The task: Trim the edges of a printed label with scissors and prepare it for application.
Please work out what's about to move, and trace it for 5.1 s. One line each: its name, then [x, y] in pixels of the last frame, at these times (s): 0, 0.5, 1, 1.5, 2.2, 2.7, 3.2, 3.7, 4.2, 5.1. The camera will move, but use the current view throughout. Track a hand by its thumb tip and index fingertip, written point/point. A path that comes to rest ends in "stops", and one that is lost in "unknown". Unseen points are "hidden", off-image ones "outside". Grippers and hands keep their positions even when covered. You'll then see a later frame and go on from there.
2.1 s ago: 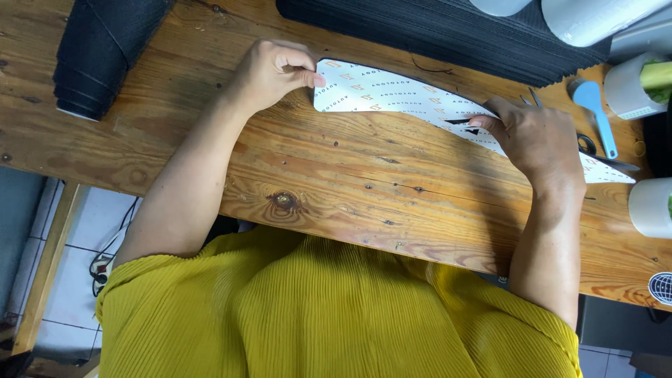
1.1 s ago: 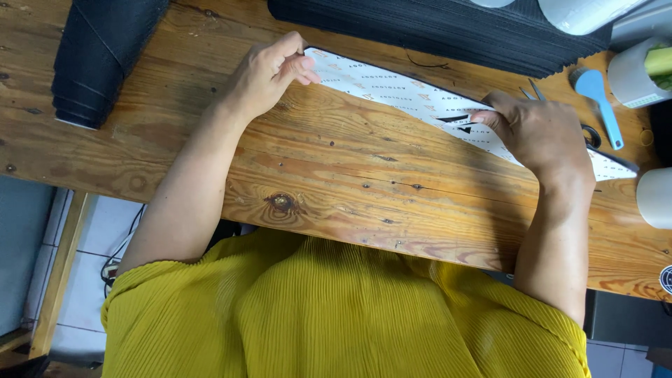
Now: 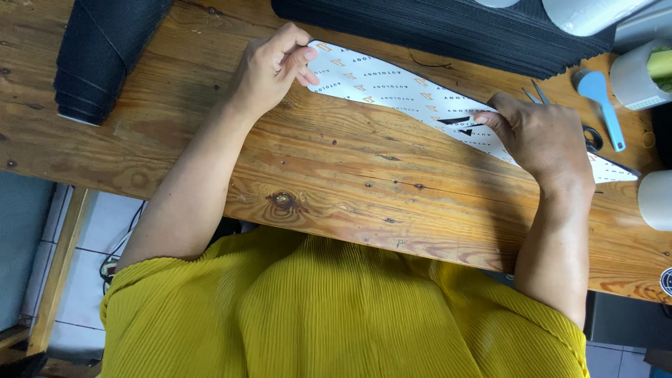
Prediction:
long white printed label with black backing: [461, 119] [464, 118] [461, 117] [460, 116] [462, 115] [463, 114] [448, 116] [402, 112] [391, 113] [374, 95]
left hand: [313, 49]/[305, 59] [315, 49]/[304, 61] [317, 45]/[317, 42] [315, 43]/[309, 58] [314, 40]/[309, 60] [320, 42]/[308, 63] [293, 35]/[289, 53] [241, 23]/[234, 51] [230, 24]/[226, 50] [202, 10]/[201, 33]
right hand: [479, 116]/[509, 122] [481, 114]/[511, 121] [478, 113]/[513, 120] [481, 110]/[514, 119] [481, 108]/[512, 117] [482, 108]/[511, 117] [479, 125]/[509, 124] [482, 141]/[500, 142] [472, 142]/[496, 147] [489, 144]/[505, 142]

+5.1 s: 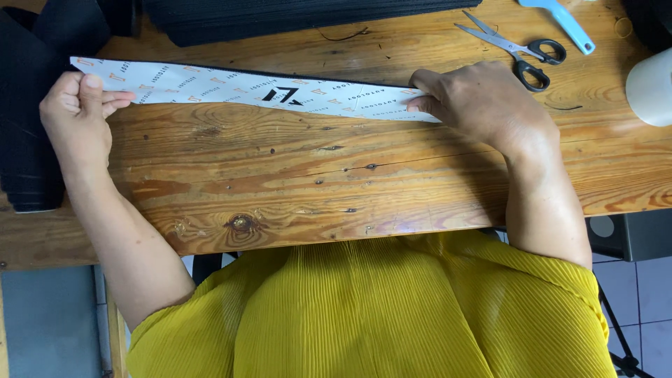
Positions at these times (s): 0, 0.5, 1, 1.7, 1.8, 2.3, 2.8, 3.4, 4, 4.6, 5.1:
long white printed label with black backing: [281, 93] [282, 91] [284, 92] [279, 100] [278, 103] [277, 104] [289, 84] [301, 69] [302, 68] [292, 82] [297, 82]
left hand: [90, 72]/[103, 92] [88, 72]/[102, 93] [93, 74]/[103, 96] [89, 89]/[100, 109] [86, 94]/[98, 118] [85, 97]/[84, 99] [98, 84]/[99, 87] [116, 70]/[115, 85] [118, 72]/[116, 82] [108, 89]/[111, 90] [333, 91]/[319, 31]
right hand: [412, 104]/[432, 94] [414, 96]/[443, 86] [410, 93]/[440, 86] [406, 94]/[435, 88] [403, 98]/[433, 90] [403, 93]/[430, 89] [418, 75]/[442, 69] [436, 53]/[462, 51] [437, 52]/[464, 51] [423, 66]/[447, 64] [419, 72]/[448, 67]

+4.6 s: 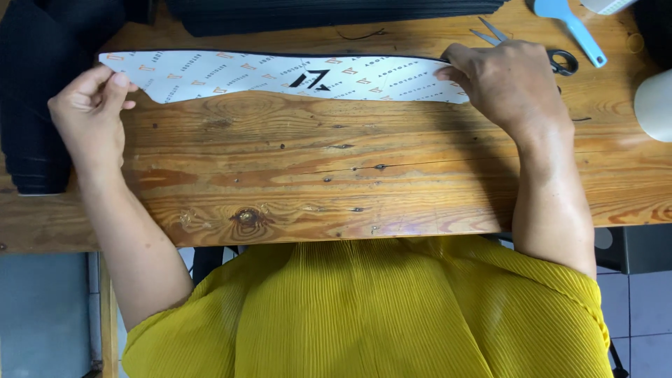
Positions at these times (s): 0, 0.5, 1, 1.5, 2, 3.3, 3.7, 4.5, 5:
long white printed label with black backing: [310, 78] [315, 78] [312, 82] [273, 91] [272, 85] [310, 83] [360, 85] [372, 73] [376, 66]
left hand: [124, 74]/[127, 76] [354, 88]/[347, 27] [341, 72]/[314, 74] [292, 66]/[269, 67] [287, 58]/[265, 77] [341, 65]/[325, 73] [388, 75]/[370, 75] [222, 77]/[209, 63] [214, 60]/[194, 49]
right hand: [441, 69]/[465, 68] [437, 74]/[467, 71] [439, 70]/[470, 71] [454, 56]/[482, 65] [446, 57]/[452, 62] [436, 71]/[448, 39] [422, 73]/[435, 72] [438, 64]/[449, 56] [444, 59]/[473, 62]

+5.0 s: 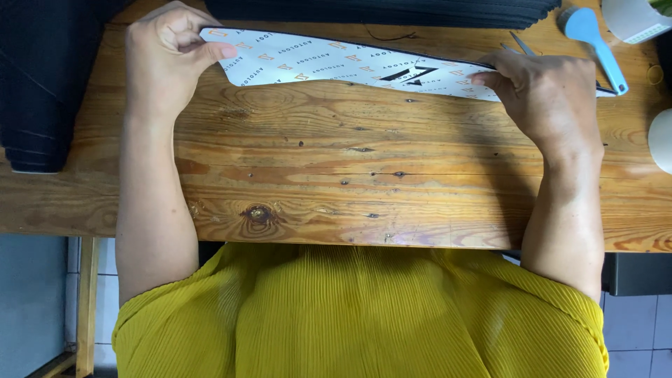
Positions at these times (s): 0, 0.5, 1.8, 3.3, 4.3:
long white printed label with black backing: [410, 72] [408, 74] [407, 73] [372, 105] [404, 67]
left hand: [241, 48]/[222, 34] [239, 48]/[222, 42] [228, 32]/[211, 33] [174, 79]/[159, 72] [217, 40]/[199, 43]
right hand: [475, 72]/[505, 79] [473, 71]/[496, 73] [471, 73]/[498, 75] [436, 101]/[462, 104] [465, 66]/[501, 76]

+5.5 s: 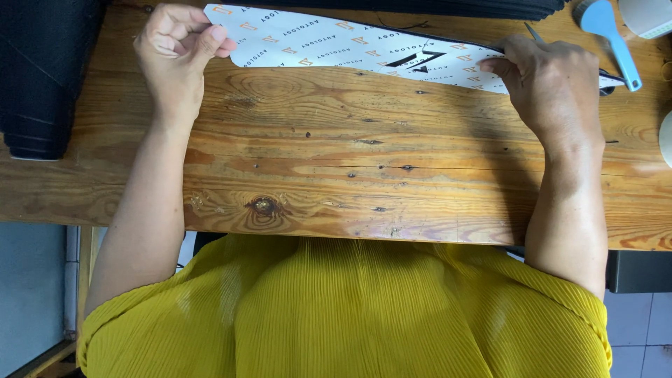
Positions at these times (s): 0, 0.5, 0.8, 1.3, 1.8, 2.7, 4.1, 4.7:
long white printed label with black backing: [417, 59] [416, 58] [416, 58] [407, 64] [390, 76] [361, 96] [320, 86] [303, 79]
left hand: [221, 25]/[204, 22] [217, 25]/[205, 29] [218, 23]/[214, 15] [209, 33]/[203, 27] [188, 53]/[175, 52] [388, 102]/[366, 92] [345, 67]/[311, 85] [335, 60]/[309, 71]
right hand: [482, 58]/[517, 68] [482, 57]/[518, 69] [484, 56]/[520, 69] [475, 61]/[506, 69] [456, 72]/[471, 72] [418, 89]/[448, 97] [489, 83]/[489, 81] [478, 82]/[508, 96]

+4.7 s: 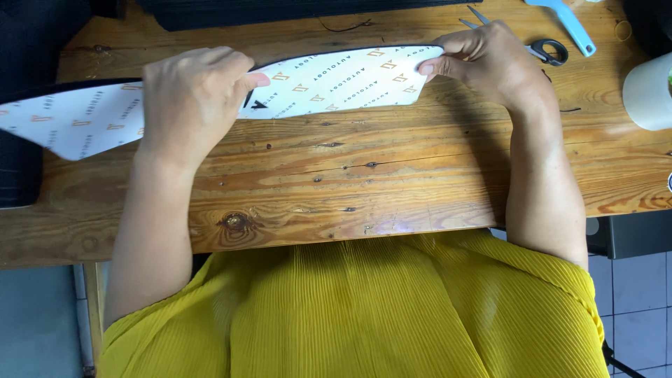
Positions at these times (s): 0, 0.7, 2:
long white printed label with black backing: [244, 92] [272, 156] [258, 150]
left hand: [269, 71]/[246, 84] [282, 126]/[243, 139] [392, 68]/[383, 77]
right hand: [421, 70]/[451, 80] [417, 75]/[431, 84] [397, 85]/[404, 94]

